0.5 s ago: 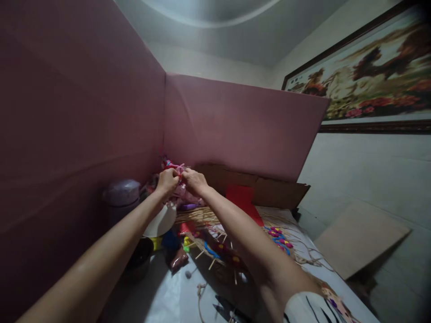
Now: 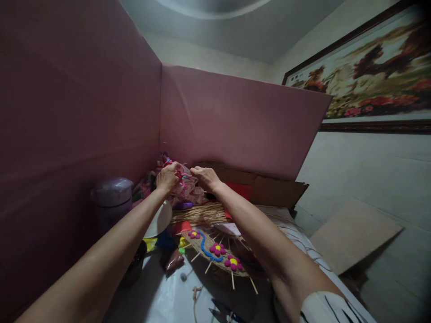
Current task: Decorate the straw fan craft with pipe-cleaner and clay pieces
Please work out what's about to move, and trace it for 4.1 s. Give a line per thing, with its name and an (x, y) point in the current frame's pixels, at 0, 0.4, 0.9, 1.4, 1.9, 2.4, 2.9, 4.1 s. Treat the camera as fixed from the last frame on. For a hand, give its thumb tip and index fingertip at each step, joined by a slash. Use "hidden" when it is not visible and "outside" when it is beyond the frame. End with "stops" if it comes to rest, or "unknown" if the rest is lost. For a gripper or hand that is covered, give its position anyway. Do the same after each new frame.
light pink pipe cleaner: (187, 171) (184, 170) (214, 166) (235, 158) (302, 182) (211, 320) outside outside
tangled bunch of pink and red pipe cleaners: (171, 170) (171, 173) (166, 173) (164, 174) (158, 172) (158, 169) (158, 175) (158, 175)
left hand: (178, 174)/(182, 169) (177, 180)/(179, 176) (174, 175)/(171, 175) (166, 180)/(166, 178) (173, 189)/(177, 188) (166, 186)/(168, 187) (203, 219)/(189, 233) (185, 310)/(189, 316)
right hand: (197, 176)/(191, 176) (195, 177)/(187, 178) (220, 170)/(215, 170) (242, 153)/(239, 153) (319, 172)/(318, 170) outside outside/(224, 322) outside

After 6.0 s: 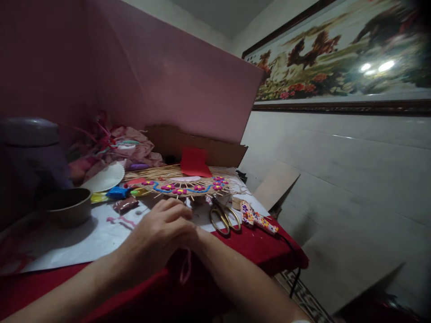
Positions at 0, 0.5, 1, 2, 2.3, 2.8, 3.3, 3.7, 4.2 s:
light pink pipe cleaner: hidden hidden (143, 227) (153, 242) (167, 249) (172, 250) (178, 248) stops

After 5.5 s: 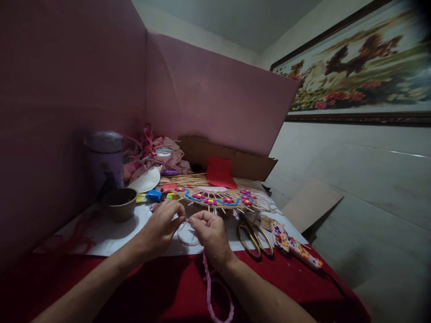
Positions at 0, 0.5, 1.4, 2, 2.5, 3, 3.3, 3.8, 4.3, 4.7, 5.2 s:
light pink pipe cleaner: (207, 271) (205, 271) (203, 274) (200, 267) (204, 265) (200, 274) (198, 286) (182, 259) (177, 250) stops
left hand: (185, 216)/(182, 222) (187, 219)/(183, 225) (180, 219)/(182, 228) (180, 215)/(181, 221) (178, 227)/(181, 235) (169, 205)/(164, 200) (170, 205)/(167, 196) (166, 199)/(164, 193) (168, 199)/(167, 194) stops
right hand: (189, 218)/(191, 223) (191, 216)/(191, 223) (186, 224)/(189, 230) (181, 222)/(185, 227) (185, 226)/(190, 231) (177, 234)/(182, 238) (162, 248)/(165, 249) (166, 208)/(172, 211) (176, 195)/(174, 202) stops

